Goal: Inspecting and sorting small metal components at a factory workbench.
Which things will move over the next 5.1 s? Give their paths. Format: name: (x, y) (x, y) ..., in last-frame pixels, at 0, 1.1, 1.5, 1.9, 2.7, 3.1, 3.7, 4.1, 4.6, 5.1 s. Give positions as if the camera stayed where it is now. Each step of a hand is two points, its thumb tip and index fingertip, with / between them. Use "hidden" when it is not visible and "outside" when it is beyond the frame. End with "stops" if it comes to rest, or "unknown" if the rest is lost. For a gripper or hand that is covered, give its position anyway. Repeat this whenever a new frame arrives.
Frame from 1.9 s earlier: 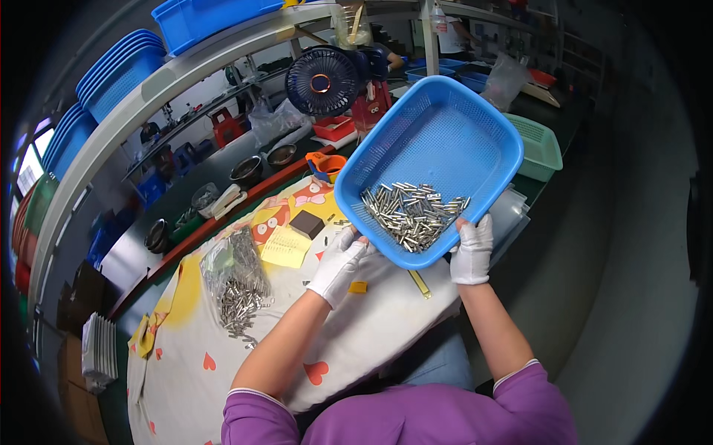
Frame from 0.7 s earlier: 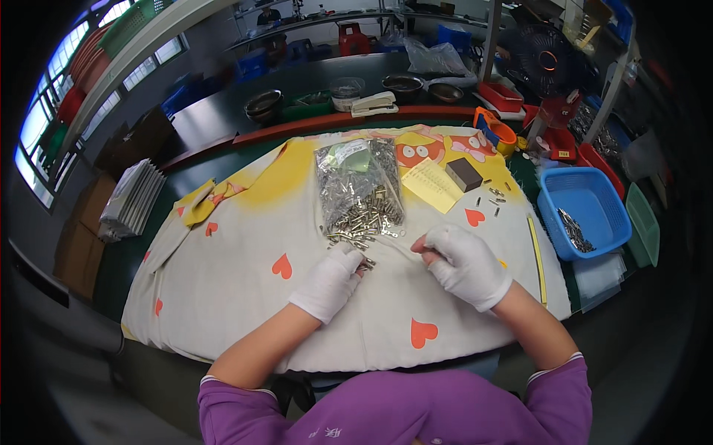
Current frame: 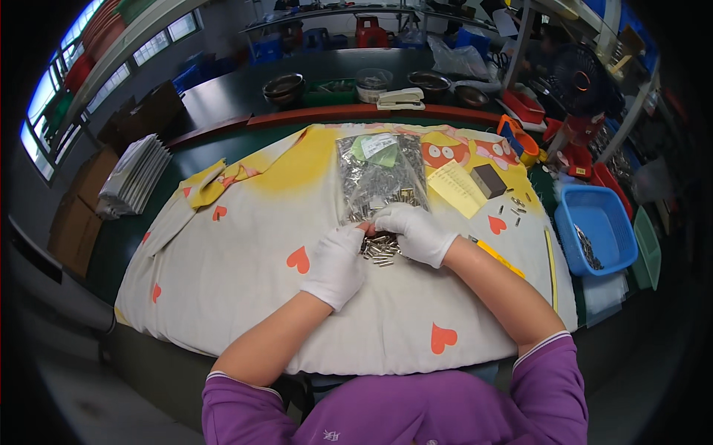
pile of small metal components: (381, 243) (393, 255) (407, 231) stops
left hand: (350, 250)/(362, 225) (364, 260)/(385, 235) (344, 244)/(356, 224) (341, 232)/(346, 221) (382, 258)/(388, 260) (401, 275)/(397, 273) (398, 283)/(399, 285) (400, 273)/(399, 293) (400, 273)/(402, 295) (396, 272)/(396, 277)
right hand: (395, 234)/(374, 231) (415, 260)/(404, 251) (435, 261)/(427, 250) (468, 293)/(463, 284) (446, 262)/(448, 255) (423, 272)/(424, 262) (416, 285)/(419, 273) (416, 283)/(418, 273) (415, 284)/(418, 273) (433, 275)/(437, 269)

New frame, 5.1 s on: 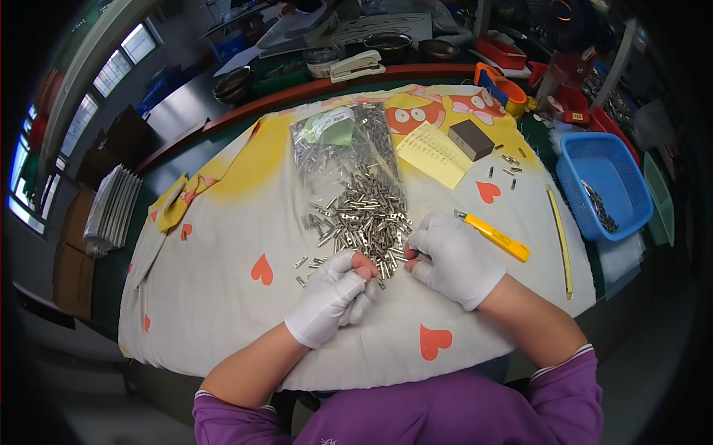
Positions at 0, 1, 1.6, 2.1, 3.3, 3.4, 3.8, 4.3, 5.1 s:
left hand: (368, 267)/(371, 272) (371, 264)/(378, 290) (374, 269)/(377, 290) (360, 262)/(362, 272) (368, 262)/(375, 288) (368, 262)/(374, 288) (370, 260)/(377, 285) (364, 261)/(362, 272) (377, 280)/(375, 283)
right hand: (417, 262)/(420, 255) (397, 274)/(403, 266) (396, 276)/(400, 271) (410, 255)/(412, 247) (394, 275)/(399, 267) (394, 276)/(398, 266) (396, 275)/(397, 265) (408, 285)/(409, 276) (398, 280)/(402, 272)

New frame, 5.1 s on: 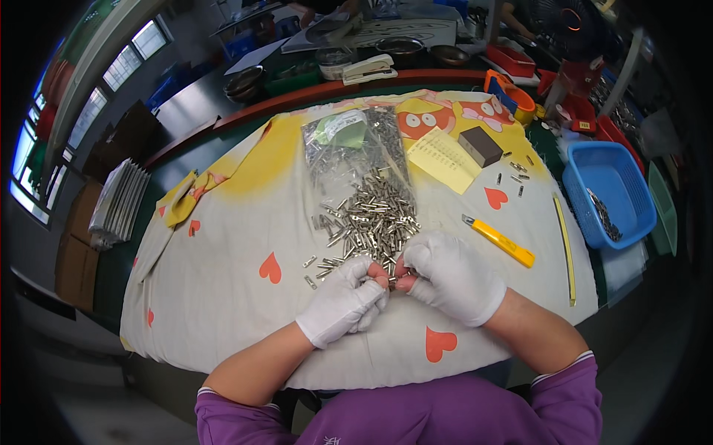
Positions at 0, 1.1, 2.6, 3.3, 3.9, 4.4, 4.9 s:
left hand: (385, 281)/(383, 284) (379, 272)/(381, 279) (378, 267)/(383, 290) (373, 259)/(370, 275) (385, 279)/(382, 282) (380, 267)/(382, 290) (378, 270)/(378, 281)
right hand: (406, 282)/(411, 274) (414, 270)/(419, 260) (403, 278)/(404, 266) (412, 287)/(413, 281) (406, 277)/(411, 268) (404, 278)/(408, 270) (411, 272)/(416, 261)

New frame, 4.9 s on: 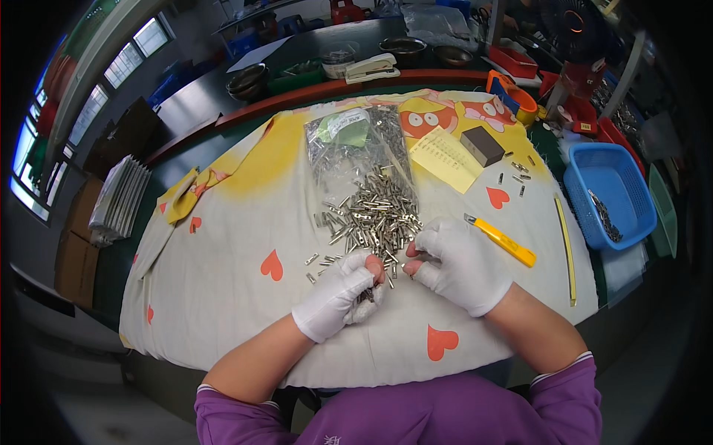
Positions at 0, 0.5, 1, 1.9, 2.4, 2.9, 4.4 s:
left hand: (381, 268)/(380, 279) (392, 277)/(385, 279) (383, 267)/(387, 285) (368, 253)/(367, 270) (388, 274)/(385, 275) (390, 275)/(388, 281) (367, 250)/(374, 260)

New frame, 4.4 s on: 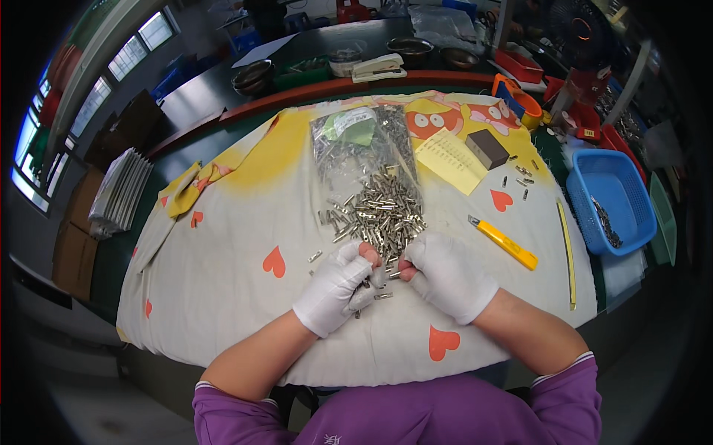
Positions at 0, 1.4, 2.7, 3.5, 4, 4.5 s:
handful of small metal components: (364, 284) (369, 294) (343, 248) (335, 248) hidden hidden
left hand: (370, 249)/(377, 259) (378, 255)/(384, 283) (336, 223)/(348, 222) (335, 217)/(346, 218) (383, 263)/(384, 266) (385, 270)/(382, 275)
right hand: (410, 273)/(413, 268) (401, 276)/(405, 263) (363, 235)/(369, 222) (424, 242)/(423, 228) (421, 271)/(420, 262) (406, 276)/(406, 262)

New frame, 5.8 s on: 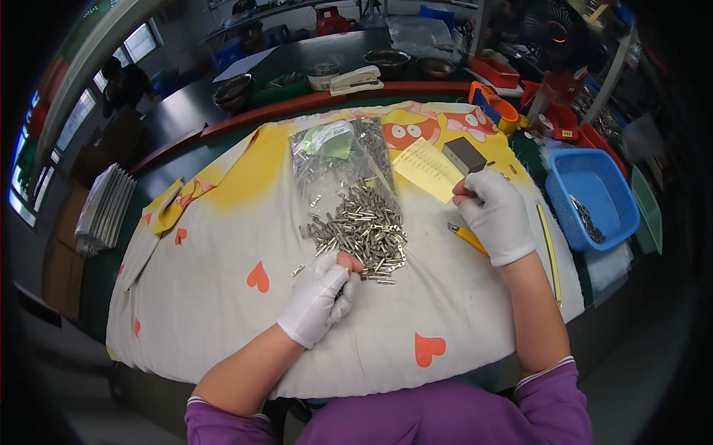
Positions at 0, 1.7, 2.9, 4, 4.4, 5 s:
handful of small metal components: hidden hidden hidden (354, 305) (340, 298) (345, 286)
left hand: (348, 258)/(356, 270) (368, 273)/(370, 290) (362, 271)/(360, 276) (361, 269)/(368, 294) (349, 268)/(359, 277) (371, 283)/(368, 285)
right hand: (463, 206)/(463, 197) (388, 279)/(388, 268) (392, 280)/(395, 274) (386, 283)/(384, 273) (399, 275)/(400, 266) (391, 278)/(396, 271)

